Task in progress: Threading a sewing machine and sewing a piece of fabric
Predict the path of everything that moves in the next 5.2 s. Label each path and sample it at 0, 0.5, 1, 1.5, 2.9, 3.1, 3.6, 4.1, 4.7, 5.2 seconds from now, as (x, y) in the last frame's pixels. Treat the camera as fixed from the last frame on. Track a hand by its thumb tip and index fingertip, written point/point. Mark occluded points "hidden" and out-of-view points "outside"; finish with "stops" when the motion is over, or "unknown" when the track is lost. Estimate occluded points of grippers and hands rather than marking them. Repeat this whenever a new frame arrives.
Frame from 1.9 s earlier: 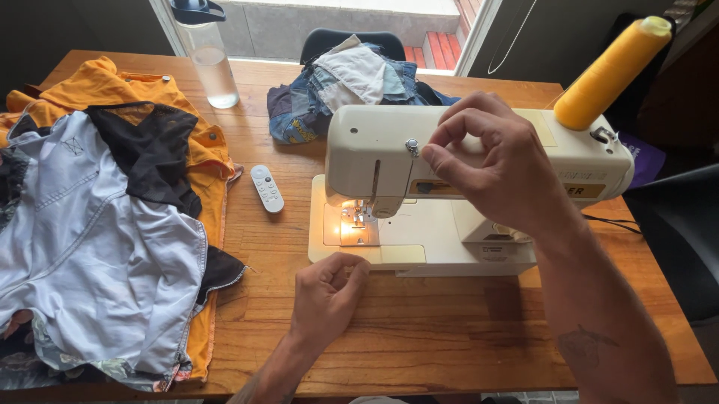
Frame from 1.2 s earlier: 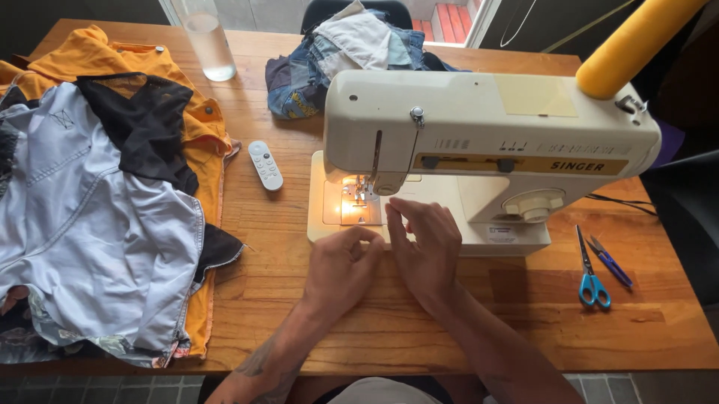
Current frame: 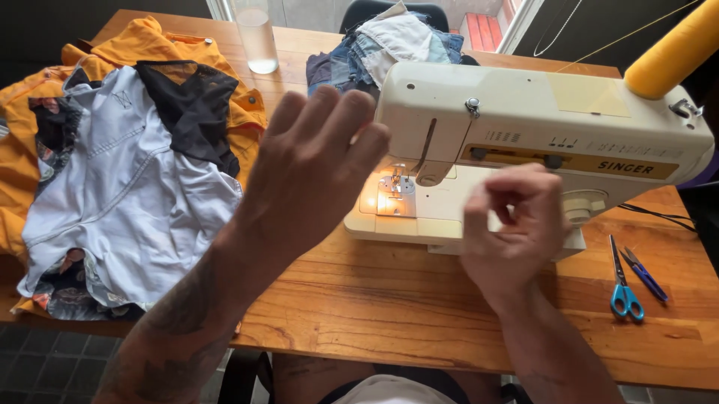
yellow thread strand: (433, 168) hidden hidden hidden (384, 210) (403, 259) (427, 266) (428, 269) (438, 288) (416, 301)
sewing machine handwheel: (703, 164) (704, 160) (685, 156) (679, 156) hidden (712, 164) stops
left hand: (377, 130)/(364, 146) (388, 116)/(376, 127) (416, 126)/(406, 129) (420, 126)/(410, 126) (321, 196)/(317, 203) (386, 246)/(371, 251) (417, 272)/(409, 272) (360, 249)/(359, 263) (414, 296)/(418, 289) (416, 290)/(416, 304)
right hand: (483, 183)/(493, 190) outside/(659, 106) (696, 165)/(711, 139) (696, 151)/(696, 124) (429, 229)/(424, 225) (404, 287)/(435, 225) (428, 281)/(428, 275) (436, 296)/(438, 291) (418, 316)/(424, 315) (417, 322)/(426, 313)

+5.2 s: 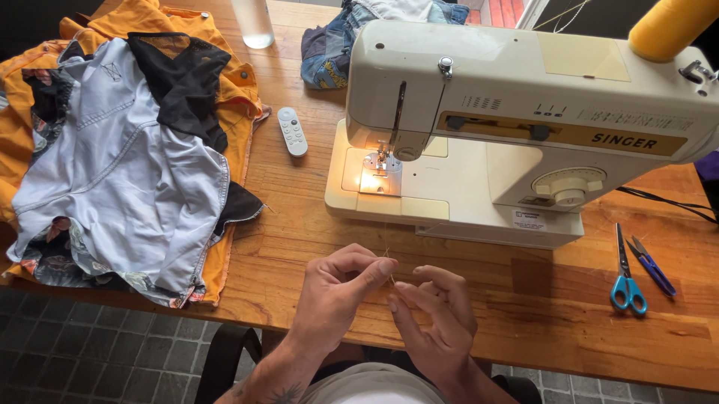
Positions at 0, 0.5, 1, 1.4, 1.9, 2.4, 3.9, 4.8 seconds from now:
yellow thread strand: (392, 275) (408, 269) (413, 259) (407, 236) (395, 225) (429, 119) (418, 107) (408, 102)
left hand: (392, 264)/(391, 278) (407, 271)/(406, 267) (410, 266)/(410, 256) (397, 247)/(401, 232) (385, 237)/(384, 223) (358, 158)/(358, 148) (393, 96)/(384, 72) (399, 94)/(396, 77)
right hand: (393, 297)/(401, 287) (405, 280)/(403, 256) (391, 291)/(411, 212) (405, 261)/(405, 231) (394, 243)/(395, 240) (448, 116)/(454, 113) (435, 105)/(437, 103) (422, 101)/(421, 102)

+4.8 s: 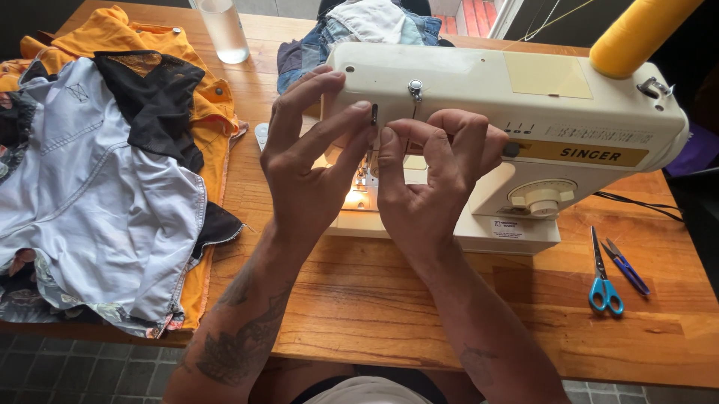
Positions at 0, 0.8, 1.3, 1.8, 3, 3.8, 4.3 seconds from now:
yellow thread strand: (379, 129) (300, 168) (338, 211) (364, 212) (364, 230) (351, 249) hidden
left hand: (369, 121)/(364, 107) (258, 161)/(259, 155) (330, 181)/(327, 178) (364, 175)/(365, 176) (353, 210)/(353, 216) (351, 259)/(351, 263) (355, 273)/(351, 283)
right hand: (392, 128)/(392, 129) (312, 281)/(305, 248) (360, 250)/(347, 234) (372, 253)/(361, 241) (387, 261)/(371, 250) (364, 261)/(347, 256) (450, 215)/(541, 218)

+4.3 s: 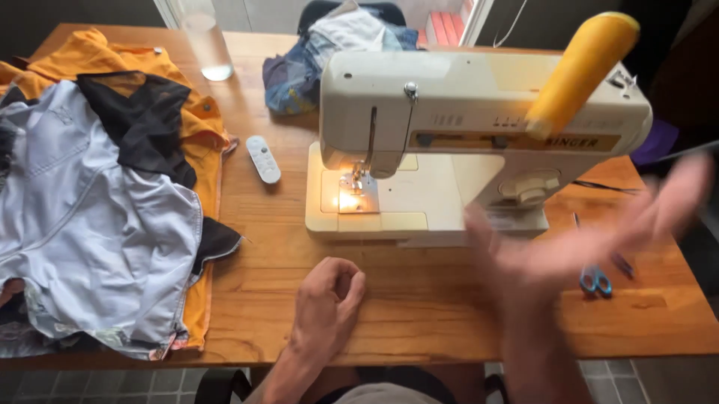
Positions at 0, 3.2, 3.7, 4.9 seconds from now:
yellow thread cone: (583, 74) hidden (588, 58) (588, 58)
left hand: (365, 272)/(362, 282) (372, 302)/(368, 310) (346, 289)/(342, 287) (343, 192)/(335, 194)

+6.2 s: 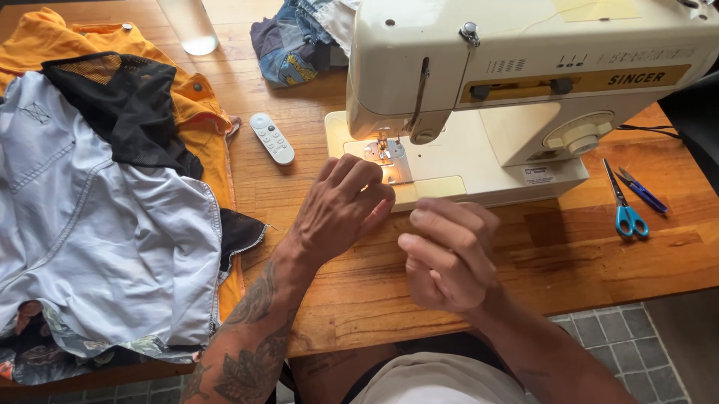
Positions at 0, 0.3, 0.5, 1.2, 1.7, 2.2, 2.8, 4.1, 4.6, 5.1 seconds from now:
yellow thread strand: (393, 193) (384, 180) (381, 186) (389, 156) (382, 160) (378, 167) stops
left hand: (392, 196)/(381, 198) (388, 194)/(378, 194) (383, 192)/(374, 192) (361, 172)/(358, 175) (355, 167)/(355, 161) (314, 42)/(392, 47) (313, 55)/(371, 121) (364, 154)/(357, 147) stops
right hand: (410, 244)/(399, 240) (386, 198)/(387, 168) (386, 195)/(383, 181) (399, 160)/(401, 160) (393, 156)/(398, 161) (395, 165)/(394, 167) (395, 165)/(397, 171) (393, 161)/(397, 166) (391, 162)/(395, 167) (397, 163)/(399, 170)

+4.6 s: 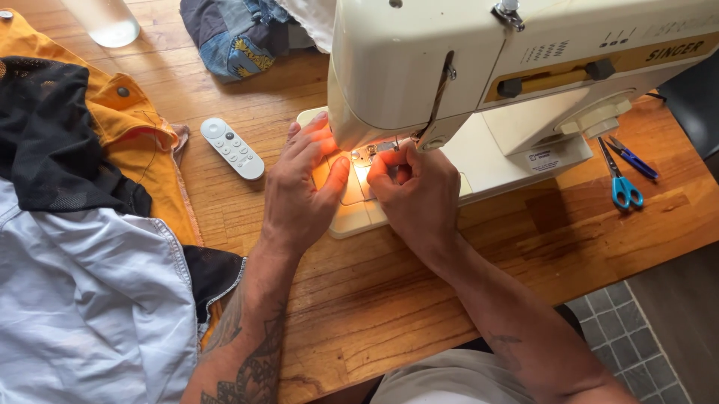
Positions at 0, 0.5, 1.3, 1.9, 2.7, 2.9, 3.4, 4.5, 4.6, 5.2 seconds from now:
yellow thread strand: (370, 172) (368, 168) (367, 168) (367, 166) (369, 167) (374, 160) (382, 159) (400, 212) (391, 204) (378, 173)
left hand: (345, 159)/(343, 154) (344, 158)/(341, 158) (345, 157)/(343, 158) (346, 157)/(342, 157) (346, 156)/(343, 155) (346, 156)/(343, 153) (349, 157)/(342, 153) (406, 220)/(401, 211) (393, 207)/(392, 206) (353, 185)/(355, 191)
right hand: (382, 163)/(387, 170) (387, 163)/(391, 171) (388, 162)/(394, 177) (389, 161)/(393, 176) (391, 157)/(390, 171) (386, 160)/(388, 168) (391, 165)/(395, 169) (411, 216)/(406, 217) (402, 209)/(398, 212) (393, 162)/(403, 168)

